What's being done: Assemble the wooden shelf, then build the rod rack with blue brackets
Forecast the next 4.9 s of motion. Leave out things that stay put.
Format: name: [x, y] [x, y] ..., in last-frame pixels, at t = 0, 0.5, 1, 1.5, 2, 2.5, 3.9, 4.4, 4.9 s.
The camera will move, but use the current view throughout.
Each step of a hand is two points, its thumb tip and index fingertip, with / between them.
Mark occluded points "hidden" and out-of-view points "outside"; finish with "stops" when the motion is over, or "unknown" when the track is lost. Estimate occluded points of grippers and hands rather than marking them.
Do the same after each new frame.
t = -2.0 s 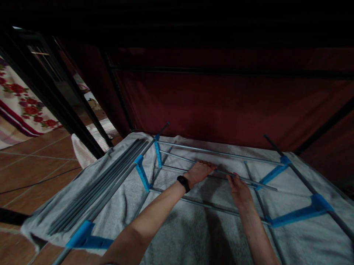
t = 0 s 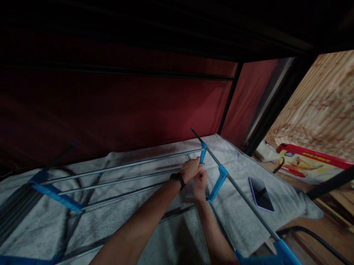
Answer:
right hand: [196, 172]/[194, 167] [201, 165]/[199, 157] stops

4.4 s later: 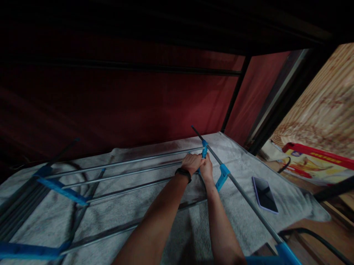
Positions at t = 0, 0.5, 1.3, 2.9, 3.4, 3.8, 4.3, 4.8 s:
gray metal rod: [138, 172] [139, 172] [147, 170] [138, 170] [130, 171] [129, 173] stops

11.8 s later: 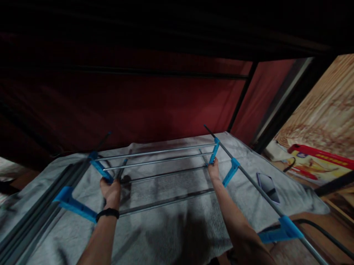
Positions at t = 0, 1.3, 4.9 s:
rod rack frame with blue brackets: [163, 202] [169, 206] [167, 205]
left hand: [118, 178]/[112, 177] [107, 177]/[98, 173] unknown
right hand: [210, 165]/[213, 157] [212, 156]/[214, 152] [188, 222]/[183, 214]

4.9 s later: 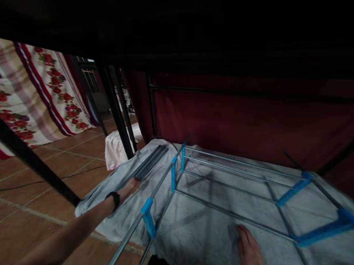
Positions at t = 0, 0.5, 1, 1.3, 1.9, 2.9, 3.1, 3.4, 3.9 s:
gray metal rod: hidden hidden [196, 157] [209, 163] [212, 180] [233, 186] [234, 186] [232, 182] [232, 183]
right hand: [239, 241]/[234, 229] [242, 239]/[234, 223] [245, 238]/[236, 223] [243, 237]/[235, 224] [243, 238]/[236, 225] [260, 204]/[257, 201] [260, 199]/[259, 199] [254, 195]/[254, 194] [253, 194]/[253, 193]

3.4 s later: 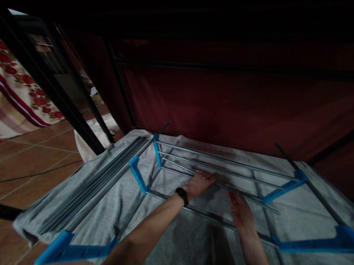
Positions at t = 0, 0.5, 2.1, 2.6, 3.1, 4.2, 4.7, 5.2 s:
gray metal rod: [215, 182] [214, 182] [205, 175] [200, 171] [198, 170] [199, 169] [197, 168] [195, 167]
rod rack frame with blue brackets: [202, 213] [202, 213] [202, 213] [202, 213] [201, 206] [203, 206] [203, 209] [201, 207]
left hand: [208, 184]/[216, 181] [207, 183]/[215, 180] [234, 190]/[238, 184] [262, 206]/[260, 201] [277, 203]/[264, 189] [272, 195]/[261, 191] [263, 191]/[263, 190] [262, 191]/[265, 189]
right hand: [238, 196]/[238, 195] [236, 195]/[236, 194] [234, 187]/[232, 184] unknown

